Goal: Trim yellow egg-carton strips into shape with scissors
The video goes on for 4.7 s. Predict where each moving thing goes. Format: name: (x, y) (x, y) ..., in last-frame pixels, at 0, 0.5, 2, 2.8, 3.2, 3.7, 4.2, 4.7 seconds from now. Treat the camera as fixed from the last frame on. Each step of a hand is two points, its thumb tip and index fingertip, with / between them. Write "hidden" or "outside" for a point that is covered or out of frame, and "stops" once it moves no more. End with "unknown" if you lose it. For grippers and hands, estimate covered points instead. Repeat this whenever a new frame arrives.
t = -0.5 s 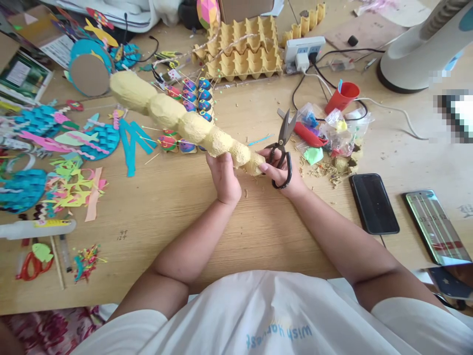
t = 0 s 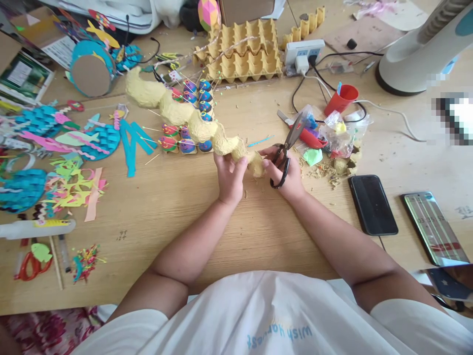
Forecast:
yellow egg-carton strip: (207, 133) (238, 118) (263, 118) (261, 125) (261, 122) (258, 121) (255, 127) (254, 134)
left hand: (247, 158)/(227, 134) (252, 157)/(244, 137) (262, 165)/(250, 140) (264, 166)/(256, 147) (266, 167)/(261, 146) (260, 166)/(254, 147) (262, 171)/(255, 148) (251, 153)/(252, 144)
right hand: (260, 160)/(263, 154) (256, 165)/(261, 161) (265, 152)/(270, 160) unknown

